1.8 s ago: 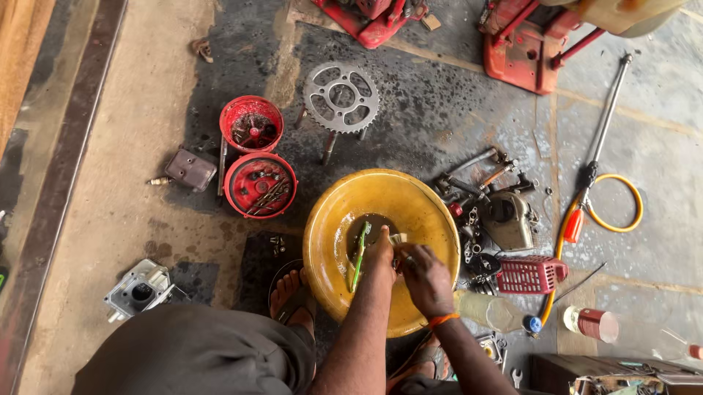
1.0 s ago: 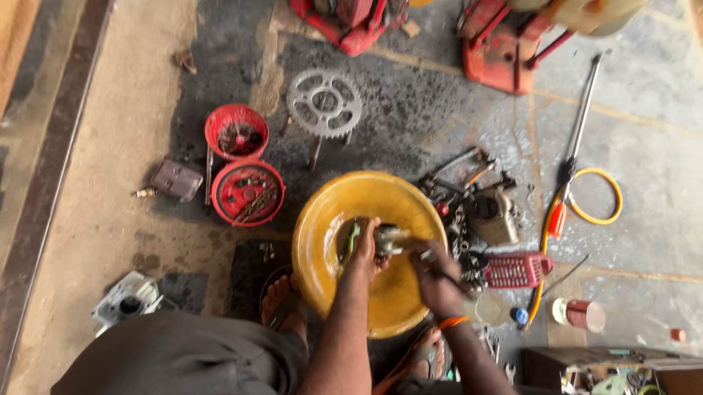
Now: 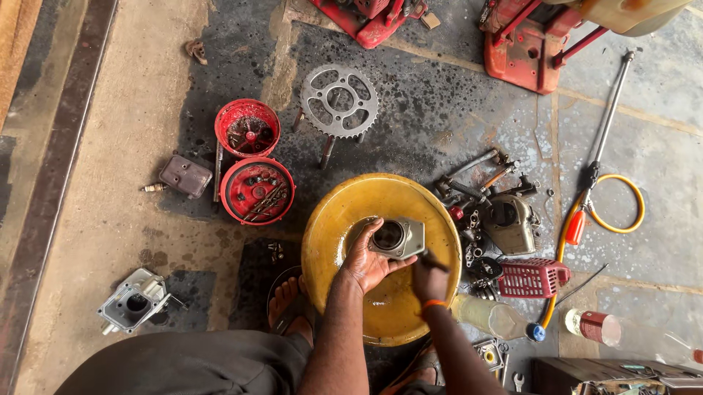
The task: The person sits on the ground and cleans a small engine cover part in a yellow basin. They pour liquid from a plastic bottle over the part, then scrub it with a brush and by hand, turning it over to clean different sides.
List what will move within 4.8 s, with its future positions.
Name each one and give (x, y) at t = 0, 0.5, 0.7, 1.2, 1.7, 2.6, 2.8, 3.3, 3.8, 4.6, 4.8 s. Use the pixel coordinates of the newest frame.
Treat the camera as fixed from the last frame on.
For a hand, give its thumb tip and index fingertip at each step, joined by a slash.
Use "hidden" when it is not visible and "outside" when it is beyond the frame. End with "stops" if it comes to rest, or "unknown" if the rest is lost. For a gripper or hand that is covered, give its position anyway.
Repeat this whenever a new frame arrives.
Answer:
small silver metal engine cover: (398, 237) (402, 229) (414, 242) (426, 255) (424, 229) (426, 231) (406, 234) (383, 230) (407, 232) (416, 235) (399, 226)
dark-handled paintbrush: (431, 262) (456, 249) (447, 254) (458, 266) (483, 258) (468, 263) (433, 247) (389, 272) (432, 250) (455, 252) (454, 251)
left hand: (378, 217)/(400, 219) (412, 213)/(399, 209) (424, 215)/(417, 217) (433, 221)/(426, 226) (448, 220)/(425, 208) (440, 220)/(426, 210) (416, 211)/(402, 206) (385, 212)/(377, 205) (412, 210)/(402, 208) (415, 203)/(407, 209) (390, 192)/(394, 201)
right hand: (414, 242)/(413, 238) (441, 242)/(435, 236) (430, 250)/(426, 240) (435, 261)/(429, 245) (447, 243)/(444, 235) (430, 253)/(430, 236) (428, 253)/(423, 235) (380, 263)/(382, 261) (415, 248)/(413, 236) (442, 247)/(441, 240) (432, 234)/(429, 232)

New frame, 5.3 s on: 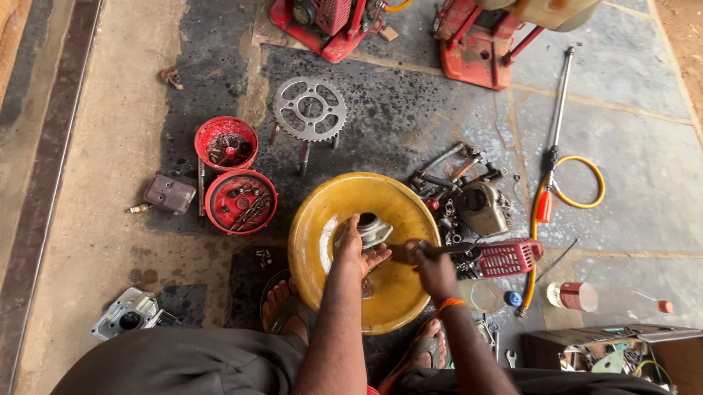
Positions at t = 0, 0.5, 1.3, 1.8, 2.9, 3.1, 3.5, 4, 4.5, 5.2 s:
small silver metal engine cover: (371, 230) (377, 243) (365, 233) (354, 228) (357, 221) (337, 206) (337, 187) (339, 191) (363, 173) (368, 200)
dark-handled paintbrush: (433, 251) (405, 253) (437, 254) (399, 257) (391, 228) (401, 196) (398, 216) (387, 227) (361, 265) (425, 221)
left hand: (355, 205)/(378, 221) (362, 219)/(384, 242) (341, 204)/(373, 221) (332, 204)/(367, 221) (333, 194)/(366, 204) (314, 174)/(344, 187) (325, 154)/(326, 162) (326, 181)/(337, 181) (343, 164)/(362, 166) (353, 176)/(365, 190)
right hand: (402, 245)/(402, 244) (405, 255)/(402, 242) (419, 239)/(418, 235) (375, 254)/(374, 249) (380, 223)/(381, 218) (384, 190)/(386, 182) (377, 200)/(375, 203) (368, 212)/(368, 211) (357, 258)/(357, 252) (406, 215)/(405, 202)

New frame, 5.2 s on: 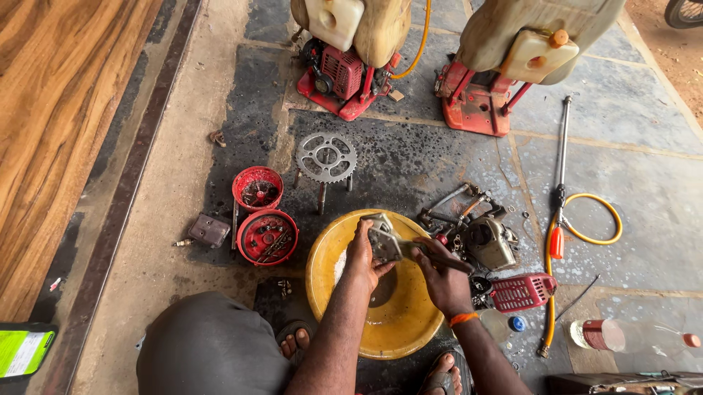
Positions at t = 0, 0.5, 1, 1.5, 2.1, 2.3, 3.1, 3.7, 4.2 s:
dark-handled paintbrush: (433, 256) (426, 265) (411, 277) (425, 288) (440, 265) (421, 282) (425, 268) (417, 266) (428, 274)
left hand: (367, 217)/(379, 231) (376, 225)/(383, 234) (365, 218)/(386, 218) (355, 217)/(381, 217) (356, 225)/(376, 224) (351, 221)/(384, 223) (358, 219)/(378, 222) (370, 225)/(372, 237) (366, 226)/(372, 234)
right hand: (415, 251)/(414, 239) (410, 266)/(409, 250) (404, 276)/(401, 259) (408, 274)/(407, 256) (418, 254)/(419, 249) (402, 266)/(406, 268) (405, 268)/(403, 255) (403, 268)/(403, 255) (415, 264)/(416, 257)

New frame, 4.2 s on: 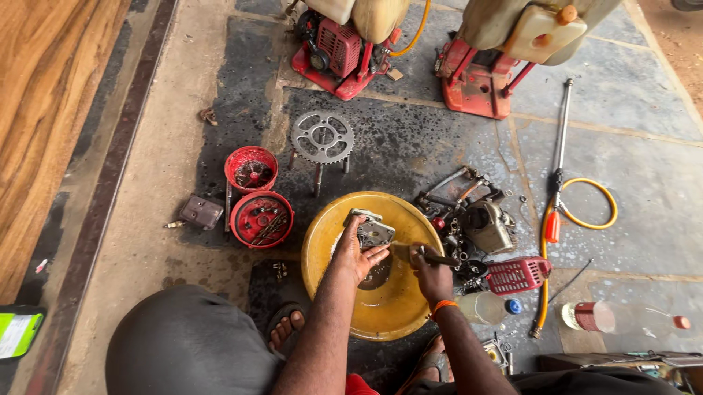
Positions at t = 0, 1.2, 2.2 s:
left hand: (362, 209)/(368, 217) (355, 215)/(385, 231) (358, 216)/(390, 229)
right hand: (412, 247)/(413, 240) (405, 252)/(405, 239) (395, 255)/(395, 249)

